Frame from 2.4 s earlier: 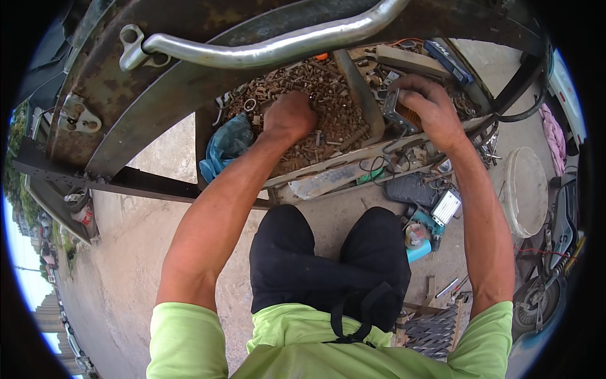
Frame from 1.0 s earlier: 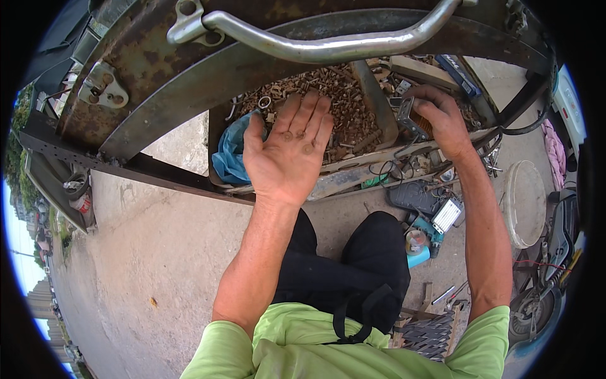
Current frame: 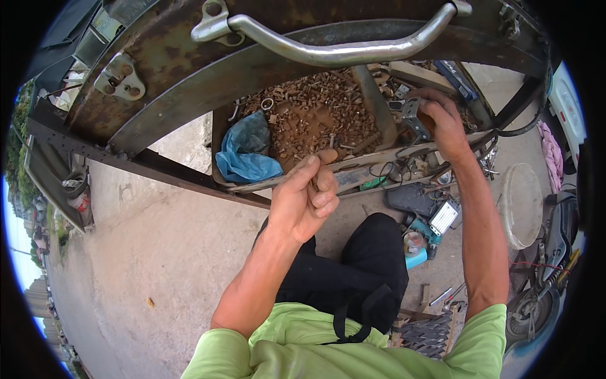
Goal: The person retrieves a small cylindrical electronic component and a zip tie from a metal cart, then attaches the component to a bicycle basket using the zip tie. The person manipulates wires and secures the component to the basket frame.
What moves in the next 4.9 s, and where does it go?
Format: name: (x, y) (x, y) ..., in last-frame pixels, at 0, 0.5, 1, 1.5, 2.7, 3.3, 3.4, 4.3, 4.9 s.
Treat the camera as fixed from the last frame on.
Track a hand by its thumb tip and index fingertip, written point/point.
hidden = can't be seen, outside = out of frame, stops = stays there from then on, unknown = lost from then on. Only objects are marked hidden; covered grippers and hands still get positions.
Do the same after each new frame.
gold and silver LED lamp with bracket and wire: (418, 118) (423, 149) (308, 232) (284, 249) (286, 254) (281, 254) (280, 255) (282, 250) (288, 246)
blue plastic bag: (246, 151) (246, 151) (246, 151) (236, 154) (269, 133) (286, 144) (294, 141) (281, 134) (279, 128)
left hand: (308, 155)/(330, 157) (327, 215)/(340, 215) (304, 245)/(316, 238) (272, 256)/(287, 250) (276, 259)/(286, 259) (272, 259)/(282, 258) (272, 259)/(282, 260) (268, 256)/(281, 257) (270, 249)/(282, 255)
right hand: (424, 104)/(409, 96) (433, 136)/(418, 121) (303, 236)/(303, 215) (258, 165)/(264, 143) (284, 154)/(285, 131) (307, 147)/(318, 145) (323, 136)/(327, 136) (288, 148)/(290, 146) (286, 149)/(285, 142)

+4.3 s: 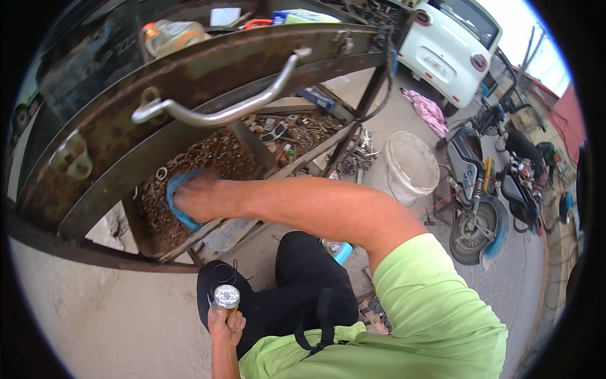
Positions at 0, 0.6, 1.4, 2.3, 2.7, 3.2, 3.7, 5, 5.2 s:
gold and silver LED lamp with bracket and wire: (226, 298) (228, 294) (234, 298) (240, 297) (242, 298) stops
left hand: (218, 308)/(228, 306) (215, 303)/(229, 305) (226, 306)/(237, 306) (233, 305)/(241, 307) (234, 304)/(242, 307) (234, 303)/(242, 307) (236, 305)/(243, 307) stops
right hand: (192, 208)/(193, 205) (189, 210)/(186, 205) (200, 175)/(197, 179) (208, 169)/(205, 183) (217, 176)/(206, 181) (215, 184)/(206, 182) stops

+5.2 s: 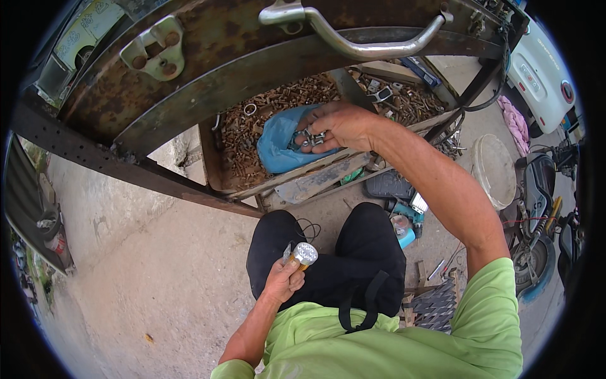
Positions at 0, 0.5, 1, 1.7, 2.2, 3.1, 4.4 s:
handful of silver bolts: (312, 138) (311, 139) (323, 148) stops
small silver bolt: hidden hidden (311, 121) (308, 125) (307, 122) (325, 146) (322, 144)
right hand: (310, 131)/(300, 130) (306, 132)/(301, 129) (308, 130)/(303, 125) (309, 132)/(306, 125) (310, 118)/(305, 123) (336, 142)/(310, 134) (332, 139)/(314, 139)

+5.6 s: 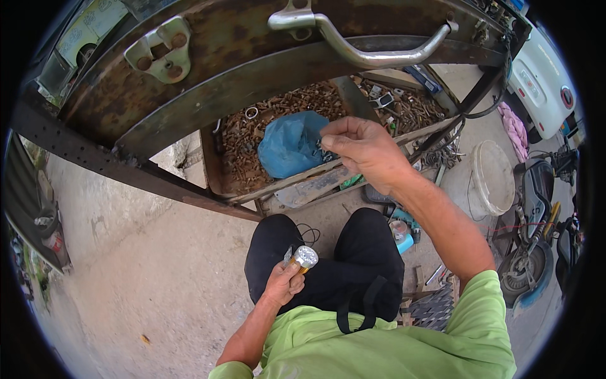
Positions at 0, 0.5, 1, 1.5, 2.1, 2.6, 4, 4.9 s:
gold and silver LED lamp with bracket and wire: (304, 259) (304, 259) (303, 259) (303, 248) (334, 279) outside hidden hidden
right hand: (328, 139)/(322, 135) (326, 138)/(326, 129) (338, 122)/(337, 124) (354, 231)/(356, 228) (343, 329)/(348, 325) outside unknown

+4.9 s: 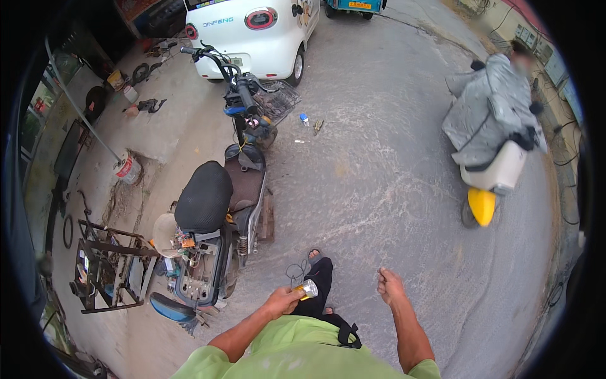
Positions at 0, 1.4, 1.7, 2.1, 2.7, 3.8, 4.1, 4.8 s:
gold and silver LED lamp with bracket and wire: (306, 290) (340, 100) (329, 82) (317, 90) (308, 126) (301, 130) (298, 132) (295, 130)
left hand: (302, 292)/(299, 297) (340, 99)/(342, 104) (331, 79)/(331, 85) (319, 87)/(318, 92) (312, 125)/(307, 129) (305, 130)/(297, 132) (303, 130)/(298, 134) (294, 129)/(294, 133)
right hand: (383, 270)/(380, 274) (358, 77)/(358, 78) (344, 69)/(344, 70) (317, 81)/(318, 84) (294, 124)/(295, 126) stops

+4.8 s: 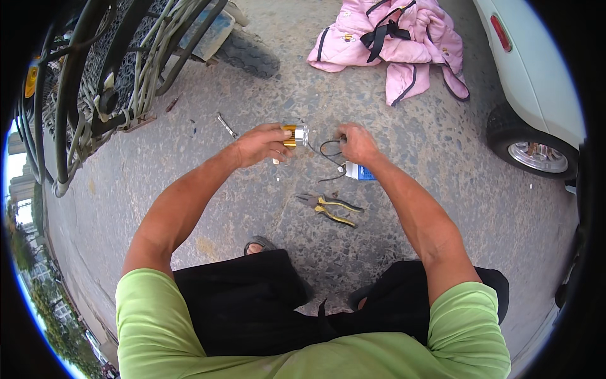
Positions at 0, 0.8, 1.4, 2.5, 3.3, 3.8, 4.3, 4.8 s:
gold and silver LED lamp with bracket and wire: (294, 135) (294, 177) (338, 157) (401, 175) (392, 165) stops
small silver bolt: hidden hidden hidden hidden (367, 133) (370, 138) (368, 142) (367, 146)
left hand: (288, 131)/(292, 134) (282, 182)/(295, 171) (335, 169)/(329, 164) (316, 148)/(315, 144) (359, 126)/(355, 128) (370, 136)/(367, 137) (332, 130)/(330, 128) (322, 149)/(322, 144)
right hand: (345, 143)/(340, 137) (363, 176)/(359, 170) (335, 161)/(335, 146) (378, 151)/(373, 161) (372, 151)/(370, 138) (371, 143)/(373, 140) (371, 144)/(370, 143) (370, 149)/(372, 148)

